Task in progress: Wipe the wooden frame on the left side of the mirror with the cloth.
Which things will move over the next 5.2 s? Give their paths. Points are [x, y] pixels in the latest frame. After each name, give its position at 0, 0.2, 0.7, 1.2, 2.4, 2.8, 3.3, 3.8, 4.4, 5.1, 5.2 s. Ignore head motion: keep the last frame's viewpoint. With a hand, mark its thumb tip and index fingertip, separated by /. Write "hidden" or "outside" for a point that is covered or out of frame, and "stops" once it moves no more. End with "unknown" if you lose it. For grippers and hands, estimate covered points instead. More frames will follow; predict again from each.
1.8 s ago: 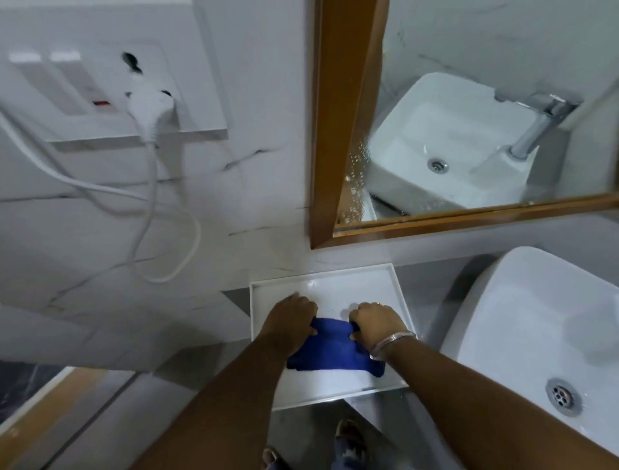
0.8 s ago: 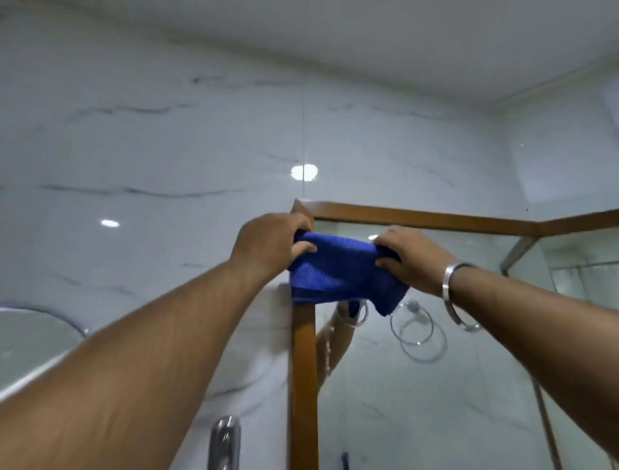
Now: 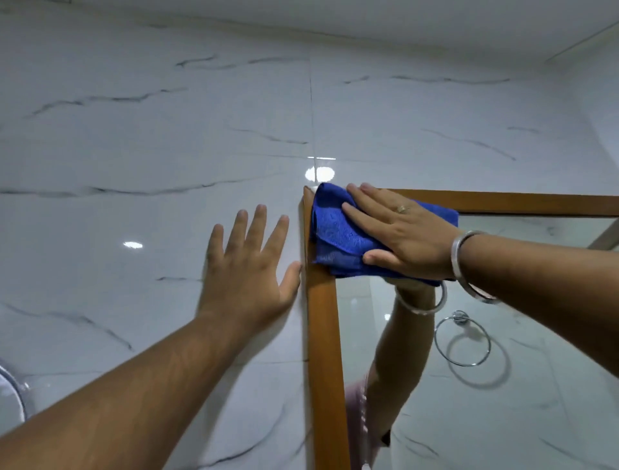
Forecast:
blue cloth: [363, 235] [358, 222] [354, 315] [345, 368] [339, 299] [342, 272] [341, 293] outside [350, 427] [341, 325] [352, 459]
left hand: [297, 261]/[280, 213] [296, 262]/[279, 214] [296, 264]/[279, 216] [297, 263]/[281, 215] [296, 268]/[280, 219] [294, 270]/[280, 224] [296, 276]/[280, 225] [290, 353]/[277, 295] [285, 380]/[273, 318] [284, 397]/[271, 332] [286, 399]/[272, 332]
right hand: [361, 247]/[346, 196] [352, 226]/[348, 180] [348, 317]/[355, 267] [336, 401]/[339, 318] [337, 297]/[334, 240] [341, 266]/[333, 211] [335, 281]/[336, 230] outside/[351, 452] [356, 420]/[357, 346] [348, 320]/[345, 264] [364, 459]/[355, 373]

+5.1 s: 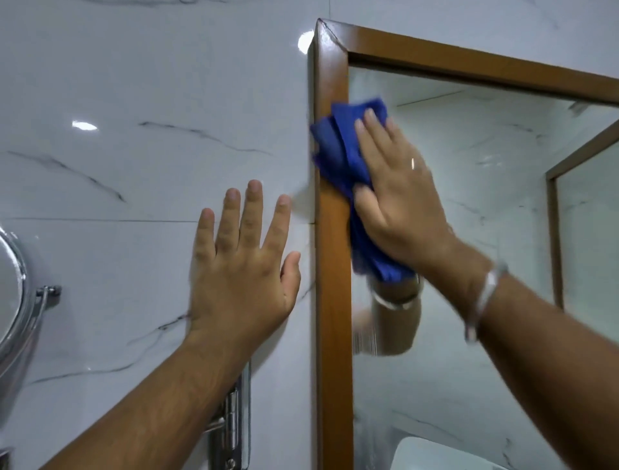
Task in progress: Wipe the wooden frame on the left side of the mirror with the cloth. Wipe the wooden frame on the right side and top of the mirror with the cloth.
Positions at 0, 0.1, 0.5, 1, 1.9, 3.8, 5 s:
blue cloth: [356, 184] [359, 296] [357, 248] [360, 287] outside [355, 326] outside
left hand: [291, 254]/[277, 194] [293, 255]/[278, 194] [292, 257]/[278, 194] [298, 292]/[276, 231] outside/[283, 431] outside/[293, 439] outside
right hand: [359, 185]/[362, 123] [362, 302]/[362, 234] [360, 246]/[362, 184] [359, 292]/[360, 225] outside [371, 334]/[380, 289] outside

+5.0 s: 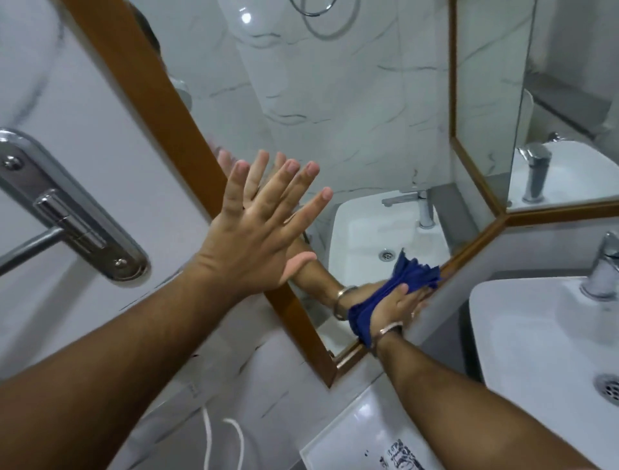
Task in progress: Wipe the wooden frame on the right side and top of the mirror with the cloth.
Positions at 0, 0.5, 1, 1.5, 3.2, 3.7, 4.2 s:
blue cloth: [397, 296] [417, 272] [357, 306] [423, 251] hidden [477, 217] [496, 158]
left hand: [315, 246]/[324, 182] [326, 244]/[346, 183] [343, 234]/[372, 164] [308, 183]/[344, 84] unknown
right hand: [403, 286]/[425, 289] [436, 254]/[452, 262] [362, 288]/[392, 287] [433, 236]/[454, 236] unknown

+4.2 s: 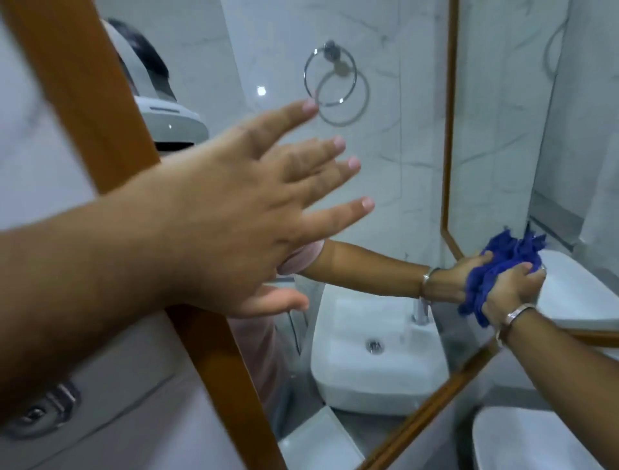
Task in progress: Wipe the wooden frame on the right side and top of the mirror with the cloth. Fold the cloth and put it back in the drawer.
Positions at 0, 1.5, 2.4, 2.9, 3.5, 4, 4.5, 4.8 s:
blue cloth: [503, 271] outside hidden [210, 271] [310, 437] outside outside outside

